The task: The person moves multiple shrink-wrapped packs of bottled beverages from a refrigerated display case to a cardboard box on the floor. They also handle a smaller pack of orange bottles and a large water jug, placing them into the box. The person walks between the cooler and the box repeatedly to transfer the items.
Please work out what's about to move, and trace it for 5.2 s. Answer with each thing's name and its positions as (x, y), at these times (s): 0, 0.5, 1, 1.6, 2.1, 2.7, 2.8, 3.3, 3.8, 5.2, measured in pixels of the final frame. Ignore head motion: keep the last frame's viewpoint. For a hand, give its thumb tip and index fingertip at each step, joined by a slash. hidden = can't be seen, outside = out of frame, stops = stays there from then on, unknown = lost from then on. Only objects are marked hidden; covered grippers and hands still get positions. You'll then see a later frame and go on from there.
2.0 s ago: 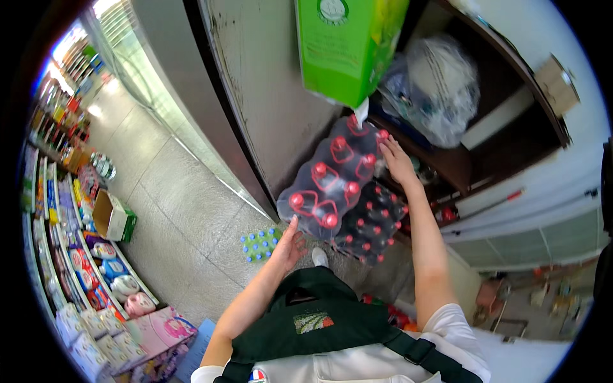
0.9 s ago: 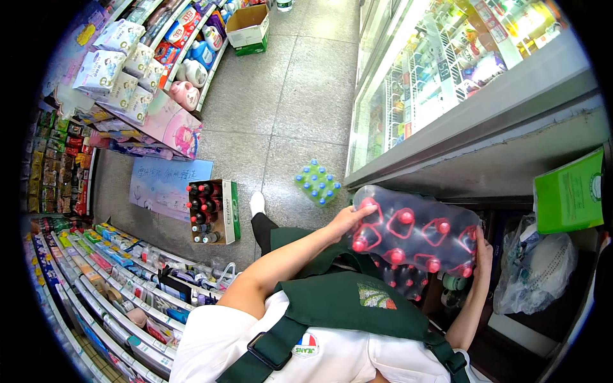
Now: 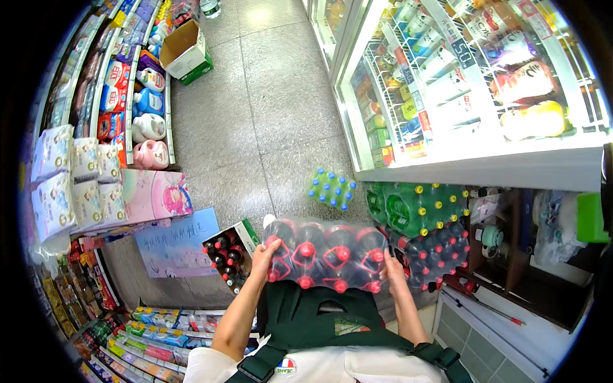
shrink-wrapped pack of large cola bottles with red handles: (326, 256) (333, 212) (338, 191) (341, 190) (338, 188) (338, 188) (338, 188) (333, 189) (333, 158) (328, 146)
shrink-wrapped pack of green soda bottles with yellow caps: (417, 208) (417, 208) (417, 208) (417, 208) (417, 208) (417, 208) (417, 208) (417, 208) (417, 208) (433, 199)
left hand: (278, 242)/(274, 248) (296, 189)/(287, 197) (311, 160)/(298, 168) (296, 197)/(283, 182) (300, 187)/(285, 188) (290, 203)/(292, 211) (293, 199)/(300, 204) (295, 195)/(304, 197) (291, 168)/(299, 169) (395, 208)/(391, 213)
right hand: (387, 252)/(384, 265) (388, 217)/(384, 230) (387, 198)/(379, 205) (373, 237)/(383, 240) (391, 243)/(390, 243) (376, 225)/(368, 222) (375, 220)/(368, 216) (369, 225)/(363, 220) (350, 216)/(343, 210) (454, 219)/(460, 213)

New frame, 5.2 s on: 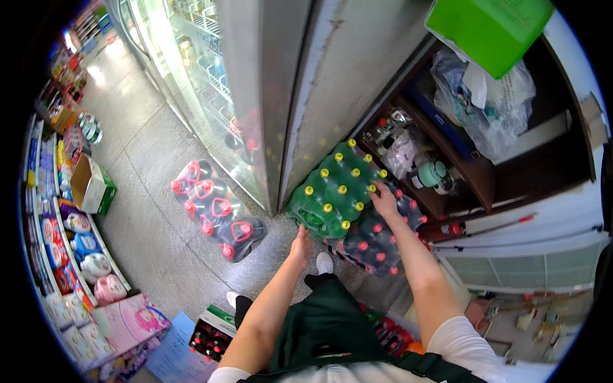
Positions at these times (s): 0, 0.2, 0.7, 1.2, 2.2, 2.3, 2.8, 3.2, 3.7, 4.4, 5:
shrink-wrapped pack of green soda bottles with yellow caps: (335, 191) (335, 191) (343, 190) (336, 196) (284, 288) (282, 291) (232, 318) (182, 312) (137, 280) (138, 294) (148, 281)
left hand: (301, 225)/(307, 231) (309, 215)/(313, 223) (324, 202)/(323, 213) (314, 214)/(321, 224) (253, 316)/(264, 323) (248, 318)/(259, 326) (196, 343)/(212, 351) (169, 348)/(186, 354) (141, 321)/(157, 320) (143, 327)/(157, 325) (156, 307)/(166, 305)
right hand: (371, 193)/(374, 182) (373, 172)/(376, 165) (368, 142)/(366, 148) (358, 148)/(359, 157) (302, 240)/(313, 248) (301, 242)/(311, 251) (250, 278)/(262, 284) (171, 264)/(190, 271) (113, 234)/(127, 234) (115, 263)/(121, 258) (124, 262)/(132, 258)

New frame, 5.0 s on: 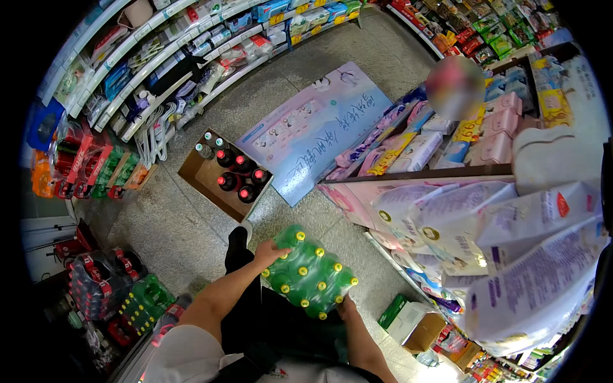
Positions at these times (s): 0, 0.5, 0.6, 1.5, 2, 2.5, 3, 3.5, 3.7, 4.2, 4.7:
shrink-wrapped pack of green soda bottles with yellow caps: (307, 272) (323, 228) (327, 223) (318, 224) stops
open cardboard box holding cola and water bottles: (225, 175) (225, 175) (225, 175) (225, 175) (225, 175) (225, 175) (224, 177) (225, 176) (222, 179) (209, 207) (238, 234)
left hand: (289, 251)/(277, 250) (308, 212)/(296, 211) (312, 207)/(300, 206) (274, 242)/(264, 236) (172, 232)/(170, 232) (182, 165)/(177, 162) (194, 162)/(189, 158) (194, 155)/(188, 154) (192, 156)/(186, 156) (177, 176)/(170, 174) (193, 192)/(183, 191)
right hand: (346, 287)/(337, 288) (359, 250)/(351, 246) (360, 246)/(353, 242) (305, 268)/(315, 266) (266, 241)/(273, 237) (265, 208)/(271, 212) (259, 196)/(264, 202) (263, 198)/(267, 205) (260, 203)/(264, 210) (247, 240)/(250, 245) (294, 281)/(298, 290)

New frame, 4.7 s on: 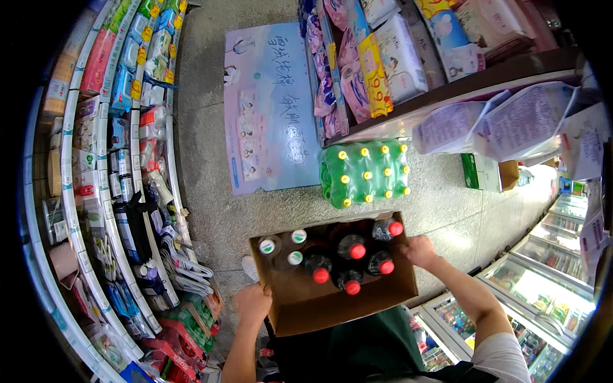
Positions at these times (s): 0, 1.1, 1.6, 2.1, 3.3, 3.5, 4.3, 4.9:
open cardboard box holding cola and water bottles: (333, 272) (393, 176) (396, 177) (391, 175) (404, 183) stops
clear water bottle with white cap and green label: (289, 259) (289, 259) (289, 259) (355, 180) (370, 172) (370, 172) (370, 172) hidden
left hand: (268, 286)/(261, 293) (344, 187)/(338, 191) (378, 202)/(376, 200) (382, 187)/(382, 179) (331, 193)/(321, 169) (273, 232)/(257, 209) (344, 205)/(350, 194) (353, 323)/(361, 314)
right hand: (400, 247)/(409, 248) (455, 166)/(457, 163) (416, 206)/(427, 190) (403, 188)/(407, 183) (391, 289)/(400, 283) (381, 305)/(385, 302) (241, 329)/(238, 326) (225, 346)/(225, 340)

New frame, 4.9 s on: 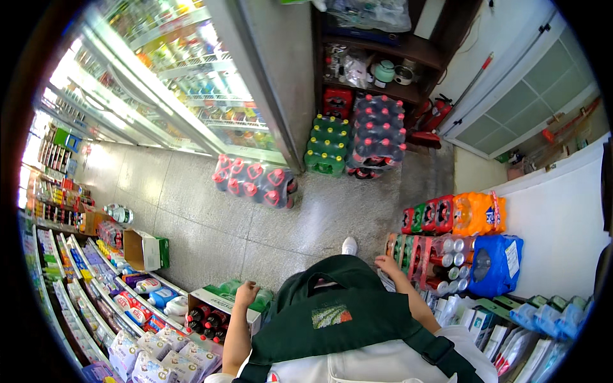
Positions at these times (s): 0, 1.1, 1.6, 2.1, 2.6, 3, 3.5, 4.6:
shrink-wrapped twelve-pack of cola bottles with red caps: (379, 130) (379, 130) (379, 130) (379, 130) (375, 135) (378, 137) (376, 134) (326, 123)
left hand: (258, 288)/(253, 284) (279, 224)/(278, 225) (323, 229)/(322, 232) (345, 150)/(347, 156) (368, 150)/(372, 159) (377, 155)/(383, 164) (372, 151)/(381, 156) (325, 133)/(323, 144)
right hand: (374, 261)/(375, 260) (406, 222)/(406, 222) (429, 175)/(428, 176) (398, 123)/(397, 122) (383, 106)/(379, 101) (371, 102)/(376, 107) (372, 101)/(378, 105) (328, 96)/(332, 91)

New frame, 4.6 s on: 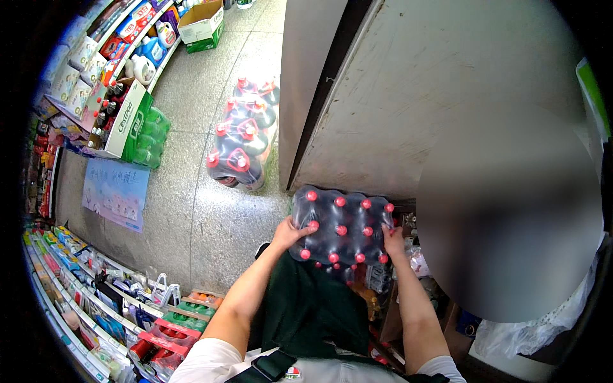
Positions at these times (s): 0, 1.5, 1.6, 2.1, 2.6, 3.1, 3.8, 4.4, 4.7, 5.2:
shrink-wrapped twelve-pack of cola bottles with red caps: (335, 272) (335, 272) (335, 272) (335, 272) (335, 272) (335, 272) (325, 278) (314, 286) (280, 279) (259, 259)
left hand: (316, 230)/(304, 226) (245, 277)/(240, 261) (240, 259)/(237, 243) (213, 228)/(212, 217) (243, 272)/(242, 260) (287, 265)/(277, 262) (296, 264)/(290, 270) (282, 267)/(276, 267) (248, 247)/(241, 246) (235, 213)/(229, 218)
right hand: (385, 227)/(395, 232) (361, 343)/(358, 343) (346, 340)/(344, 339) (268, 334)/(271, 334) (233, 325)/(244, 329) (204, 307)/(221, 323) (203, 311)/(220, 327) (201, 306)/(216, 323) (218, 310)/(228, 323) (265, 283)/(256, 283)

